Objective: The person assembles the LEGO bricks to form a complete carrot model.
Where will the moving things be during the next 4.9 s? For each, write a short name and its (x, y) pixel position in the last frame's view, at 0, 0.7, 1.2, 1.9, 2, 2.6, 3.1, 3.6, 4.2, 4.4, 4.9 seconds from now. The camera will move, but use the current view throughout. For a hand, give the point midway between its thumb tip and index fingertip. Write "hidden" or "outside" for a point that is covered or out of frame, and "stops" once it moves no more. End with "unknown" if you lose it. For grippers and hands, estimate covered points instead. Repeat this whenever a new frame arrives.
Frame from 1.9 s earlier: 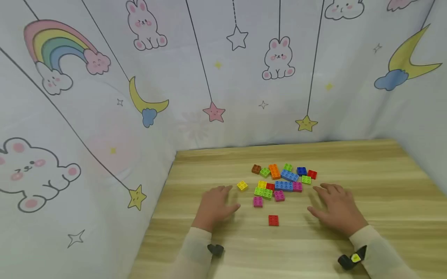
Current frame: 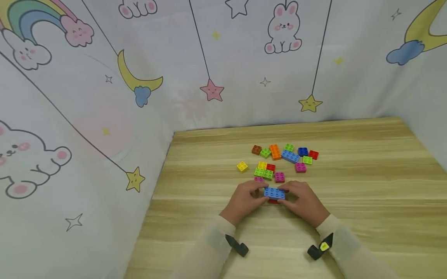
long light blue brick: (291, 157) (291, 157) (291, 157) (291, 157) (291, 157) (292, 158) (283, 188) (283, 194) stops
left hand: (264, 191) (265, 196) (265, 196) (250, 181) (251, 183) (251, 184) (260, 191) (264, 196) stops
right hand: (273, 195) (272, 198) (272, 197) (297, 167) (296, 164) (290, 159) (282, 189) (281, 198) stops

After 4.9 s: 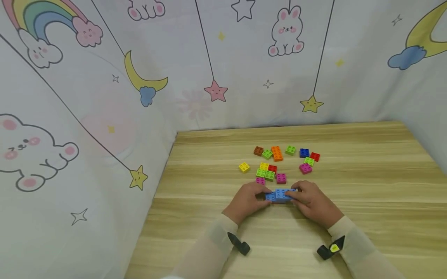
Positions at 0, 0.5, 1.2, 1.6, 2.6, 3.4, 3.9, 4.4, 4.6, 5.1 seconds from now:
long orange brick: (277, 153) (277, 153) (277, 153) (277, 153) (278, 151) (268, 194) stops
left hand: (267, 197) (267, 197) (267, 189) (267, 159) (273, 152) (265, 194) stops
right hand: (282, 197) (274, 196) (277, 195) (277, 195) (276, 195) (276, 195) (276, 195) (276, 195) (276, 195) (288, 172)

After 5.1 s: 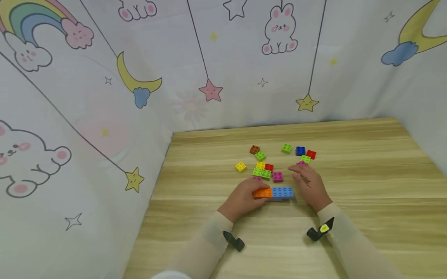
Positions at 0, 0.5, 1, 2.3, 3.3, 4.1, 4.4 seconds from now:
square magenta brick: (277, 177) (277, 176) (287, 183) (285, 188) stops
square magenta brick: (257, 178) (257, 178) (257, 178) (257, 178) (257, 181) (252, 177) (251, 187)
left hand: (263, 193) (262, 193) (261, 192) (262, 192) (251, 178) (248, 178) (247, 185)
right hand: (284, 171) (273, 175) (281, 182) (277, 186) (275, 189) stops

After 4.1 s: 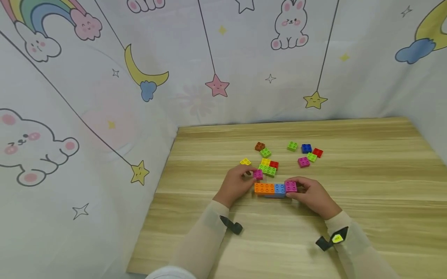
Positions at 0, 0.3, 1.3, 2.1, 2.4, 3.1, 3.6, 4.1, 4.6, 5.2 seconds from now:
square magenta brick: (258, 174) (257, 184) (260, 186) (260, 186) (259, 185) (258, 185) (259, 185) (259, 186) (259, 186) (255, 187)
square yellow brick: (245, 162) (245, 162) (245, 162) (245, 162) (245, 162) (252, 163) (269, 184) (269, 185) (269, 186) (265, 187)
left hand: (253, 175) (252, 183) (256, 178) (256, 181) (244, 167) (249, 163) (265, 184) (265, 186) (265, 187) (262, 188)
right hand: (280, 187) (281, 187) (280, 187) (280, 186) (280, 186) (280, 186) (280, 186) (280, 187) (280, 187) (282, 168)

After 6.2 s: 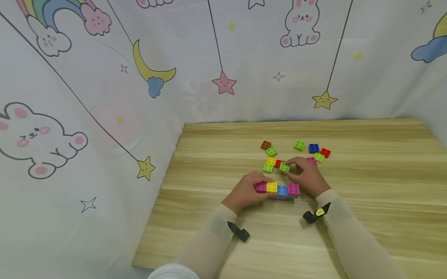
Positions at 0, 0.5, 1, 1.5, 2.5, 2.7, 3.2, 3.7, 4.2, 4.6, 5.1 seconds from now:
square lime green brick: (284, 167) (289, 180) (281, 184) stops
square magenta brick: (312, 160) (312, 160) (312, 160) (312, 160) (312, 160) (312, 160) (312, 160) (310, 162) (299, 169) (292, 182) (290, 183)
right hand: (280, 168) (285, 180) (278, 186) (279, 186) (276, 188) (276, 189) (279, 183) (301, 161) (292, 170) (285, 184) (283, 185)

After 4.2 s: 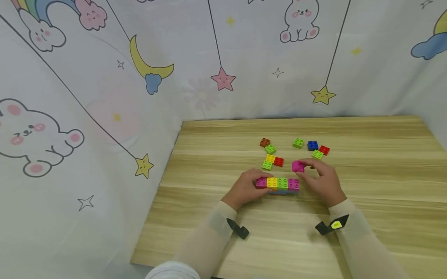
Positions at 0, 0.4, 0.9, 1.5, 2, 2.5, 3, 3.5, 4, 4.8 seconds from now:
square magenta brick: (298, 167) (292, 180) stops
square lime green brick: (271, 149) (271, 149) (271, 149) (271, 149) (271, 149) (271, 148) (267, 149) (276, 179) (279, 180) (280, 180)
left hand: (268, 183) (268, 183) (268, 183) (268, 183) (258, 161) (268, 148) (264, 149) (272, 180) stops
right hand: (292, 167) (284, 181) stops

